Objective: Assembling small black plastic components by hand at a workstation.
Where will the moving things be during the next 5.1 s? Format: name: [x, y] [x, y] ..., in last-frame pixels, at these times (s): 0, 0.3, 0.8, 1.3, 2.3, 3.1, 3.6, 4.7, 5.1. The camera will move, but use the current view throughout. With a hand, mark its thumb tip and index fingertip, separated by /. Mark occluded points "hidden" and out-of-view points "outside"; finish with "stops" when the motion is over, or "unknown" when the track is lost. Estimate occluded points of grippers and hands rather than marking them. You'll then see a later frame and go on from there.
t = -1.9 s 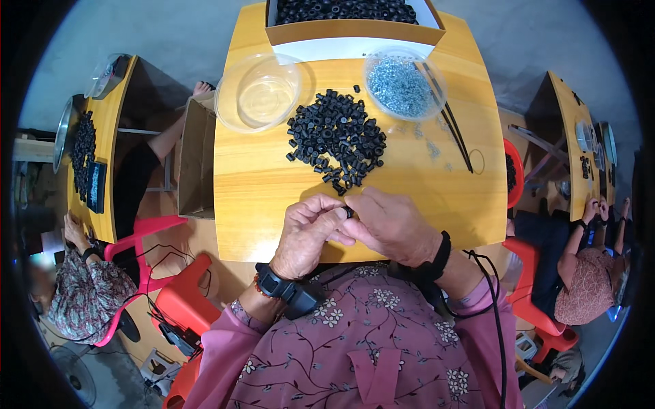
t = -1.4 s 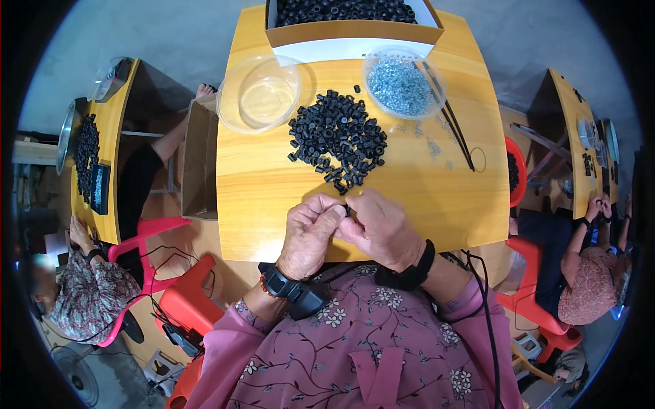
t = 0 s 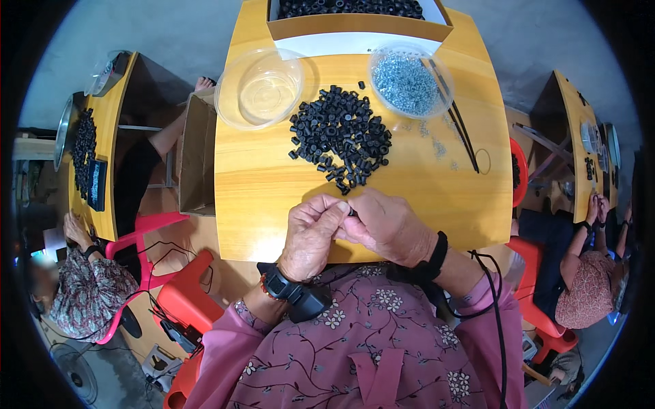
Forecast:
small round black plastic component: hidden hidden hidden hidden [374, 200] [374, 225] [374, 222] [376, 214] [365, 205]
tiny metal spring: hidden hidden hidden hidden hidden hidden hidden [381, 213] [366, 204]
left hand: [341, 205]/[350, 210] [338, 206]/[347, 206] [175, 184]/[169, 178] [247, 176]/[245, 162] [370, 201]/[371, 188] [372, 231]/[372, 218] [372, 228]/[374, 216] [374, 221]/[377, 210] [360, 205]/[362, 194]
right hand: [346, 228]/[356, 211] [346, 230]/[349, 195] [405, 159]/[406, 141] [373, 163]/[376, 151] [387, 207]/[385, 194] [464, 159]/[466, 152] [434, 167]/[438, 166] [390, 220]/[397, 213] [388, 215]/[383, 204]

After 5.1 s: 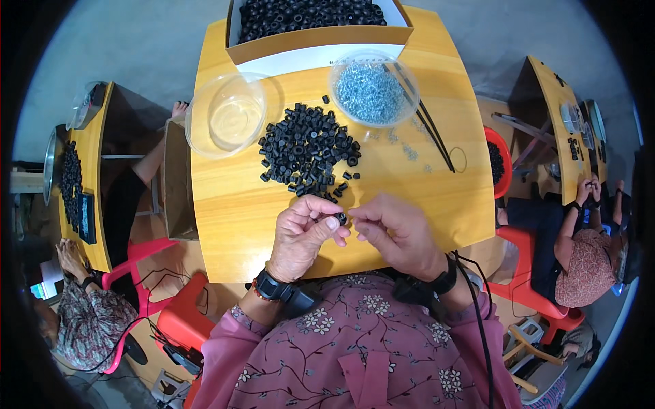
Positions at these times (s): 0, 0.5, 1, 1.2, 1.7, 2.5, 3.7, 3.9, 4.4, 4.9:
small black cylindrical plastic insert: [356, 176] [356, 176] [365, 189] [366, 205] [361, 206] [351, 209] [347, 218] hidden hidden hidden
left hand: [334, 219]/[336, 208] [340, 221]/[342, 211] [339, 219]/[342, 209] [337, 218]/[341, 209] [334, 217]/[338, 208] [337, 218]/[341, 207] [343, 222]/[343, 211] [344, 221]/[347, 215] stops
right hand: [362, 227]/[355, 217] [380, 184]/[377, 173] [369, 195]/[369, 186] [367, 212]/[365, 204] [366, 213]/[359, 199] [360, 215]/[355, 207] [367, 221]/[347, 214] [365, 228]/[353, 221] [359, 225]/[350, 213] [369, 225]/[345, 209]

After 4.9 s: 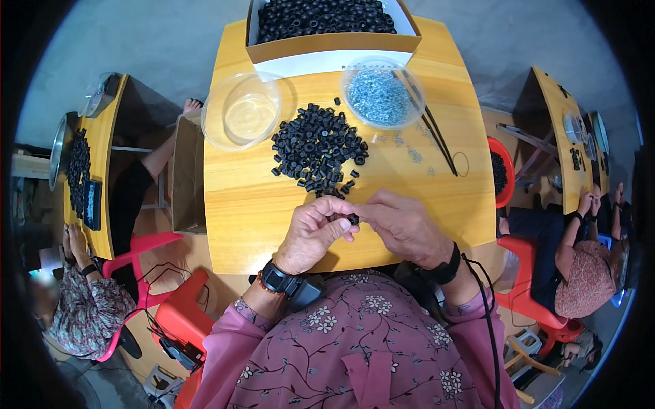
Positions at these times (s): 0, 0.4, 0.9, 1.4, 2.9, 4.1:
left hand: [350, 220]/[353, 214] [352, 221]/[351, 212] [350, 218]/[351, 214] [350, 217]/[353, 214] [348, 211]/[341, 203] [339, 215]/[348, 218]
right hand: [374, 222]/[352, 204] [376, 224]/[360, 212] [374, 223]/[358, 211] [374, 224]/[358, 212] [349, 232]/[363, 213] [342, 236]/[350, 217]

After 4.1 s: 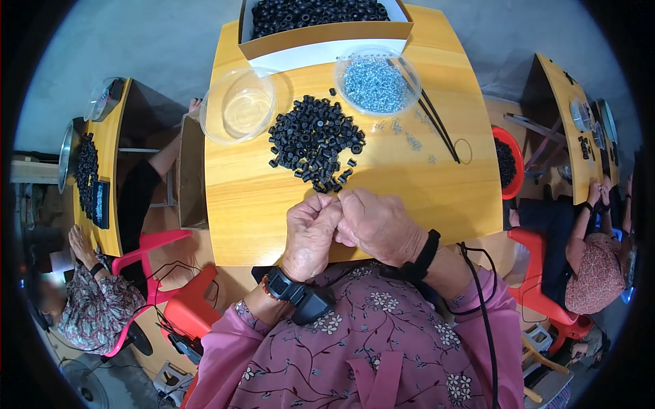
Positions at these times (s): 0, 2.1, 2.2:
right hand: [340, 227]/[347, 208] [354, 219]/[353, 194] [354, 220]/[353, 193]

